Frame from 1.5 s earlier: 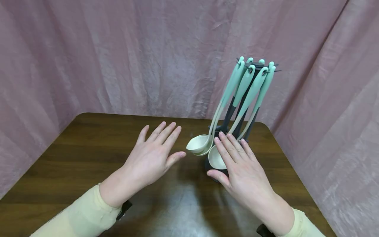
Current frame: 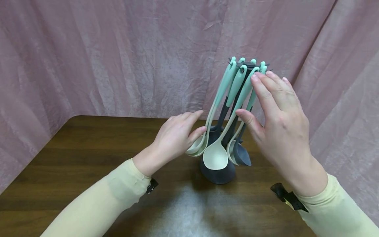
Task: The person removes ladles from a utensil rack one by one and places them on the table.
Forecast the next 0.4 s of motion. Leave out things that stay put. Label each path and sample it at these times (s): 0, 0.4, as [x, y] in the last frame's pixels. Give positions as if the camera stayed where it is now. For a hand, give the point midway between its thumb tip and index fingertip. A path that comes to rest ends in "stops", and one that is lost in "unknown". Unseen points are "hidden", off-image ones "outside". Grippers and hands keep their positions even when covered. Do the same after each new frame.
right hand: [243, 92] [245, 71]

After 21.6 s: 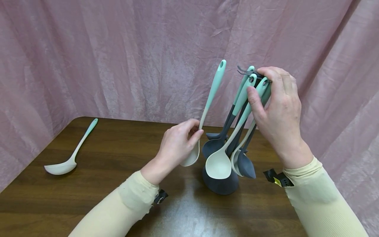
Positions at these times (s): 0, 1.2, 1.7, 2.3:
cream ladle with mint handle: [205, 111] [192, 116] [186, 116] [177, 117]
left hand: [200, 130] [188, 133] [182, 133] [174, 132]

